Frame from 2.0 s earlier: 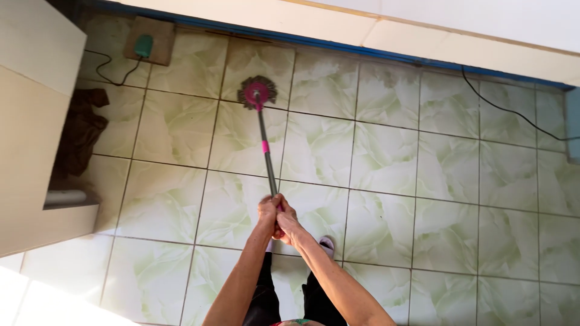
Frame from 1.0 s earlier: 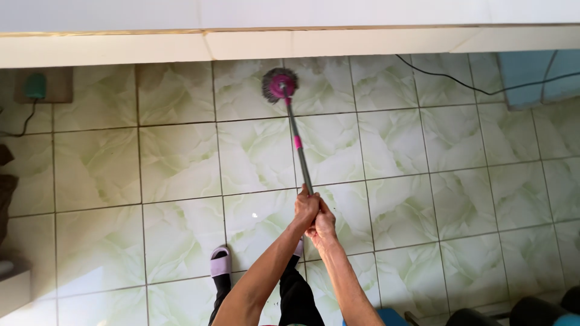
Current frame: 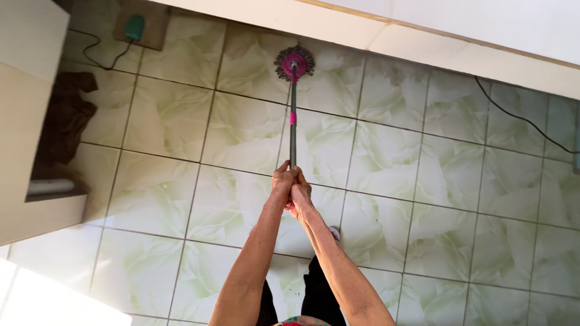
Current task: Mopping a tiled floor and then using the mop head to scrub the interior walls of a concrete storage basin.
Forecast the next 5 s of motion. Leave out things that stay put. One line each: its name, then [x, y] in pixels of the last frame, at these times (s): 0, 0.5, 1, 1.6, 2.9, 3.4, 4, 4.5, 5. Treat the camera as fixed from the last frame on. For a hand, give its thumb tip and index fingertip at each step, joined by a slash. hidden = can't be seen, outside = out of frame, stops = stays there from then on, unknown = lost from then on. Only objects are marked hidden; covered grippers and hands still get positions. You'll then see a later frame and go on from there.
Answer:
pink and grey spin mop: [293, 119] [231, 134] [237, 117] [260, 159] [315, 174] [344, 180] [316, 215] [383, 195] [401, 184]
left hand: [296, 168]/[287, 160] [247, 186]/[242, 179] [251, 160]/[247, 159] [265, 218]/[255, 202] [286, 235]/[290, 214] [307, 218]/[309, 203] [258, 257]/[264, 244] [344, 232]/[345, 219] [367, 221]/[371, 209]
right hand: [290, 178]/[287, 169] [241, 193]/[235, 188] [240, 168]/[237, 162] [256, 225]/[256, 218] [275, 234]/[281, 232] [292, 214]/[290, 215] [281, 228]/[275, 232] [344, 214]/[334, 215] [368, 210]/[369, 202]

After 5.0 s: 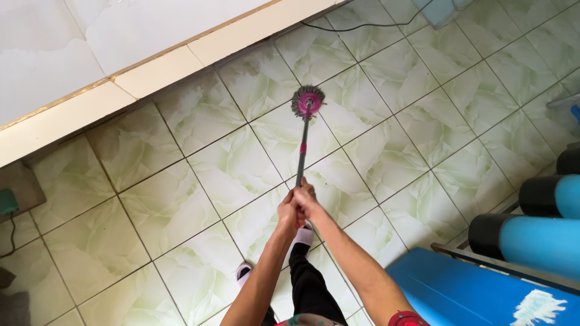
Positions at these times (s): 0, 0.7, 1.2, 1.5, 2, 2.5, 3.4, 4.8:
pink and grey spin mop: [303, 149] [286, 177] [340, 169] [301, 199] [304, 177] [306, 196] [334, 169] [383, 102]
left hand: [298, 199]/[296, 186] [306, 233]/[299, 226] [326, 215]/[325, 206] [280, 261]/[282, 249] [298, 229]/[294, 215] [285, 252]/[286, 237] [315, 214]/[315, 203] [363, 145]/[362, 144]
right hand: [297, 188]/[295, 180] [292, 217]/[297, 227] [323, 200]/[327, 199] [280, 240]/[286, 233] [290, 208]/[292, 208] [283, 230]/[296, 220] [307, 202]/[321, 194] [380, 138]/[383, 138]

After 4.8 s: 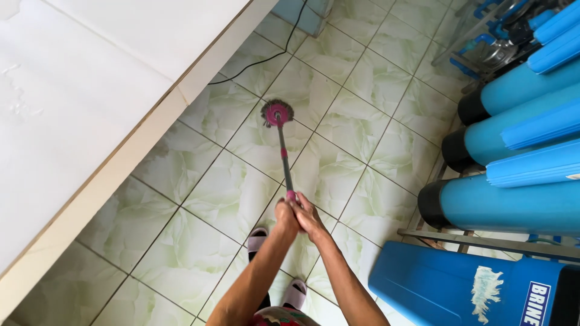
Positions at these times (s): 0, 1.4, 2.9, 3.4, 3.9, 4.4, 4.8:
pink and grey spin mop: [284, 153] [259, 134] [230, 132] [234, 201] [198, 149] [224, 220] [173, 168]
left hand: [288, 198]/[287, 195] [276, 184]/[271, 184] [246, 189]/[245, 191] [264, 245]/[266, 243] [224, 187]/[217, 182] [263, 251]/[254, 246] [205, 188]/[189, 187]
right hand: [293, 199]/[298, 191] [279, 180]/[276, 177] [249, 180]/[251, 175] [272, 264]/[271, 249] [223, 196]/[220, 197] [275, 274]/[271, 260] [207, 197]/[209, 196]

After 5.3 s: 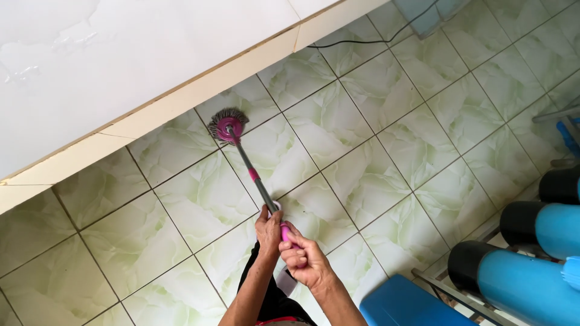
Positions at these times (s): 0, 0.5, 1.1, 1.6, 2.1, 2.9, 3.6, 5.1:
pink and grey spin mop: [254, 174] [235, 126] [237, 217] [195, 163] [183, 198] [150, 182] [165, 256] [92, 305]
left hand: [279, 211]/[273, 204] [257, 155]/[244, 150] [272, 256]/[256, 243] [227, 189]/[216, 180] [218, 237]/[202, 222] [191, 216]/[183, 205] [212, 302]/[209, 290] outside/[134, 324]
right hand: [290, 233]/[285, 221] [264, 167]/[261, 168] [284, 281]/[278, 269] [234, 204]/[232, 205] [222, 259]/[219, 249] [197, 216]/[190, 217] [215, 310]/[211, 295] outside

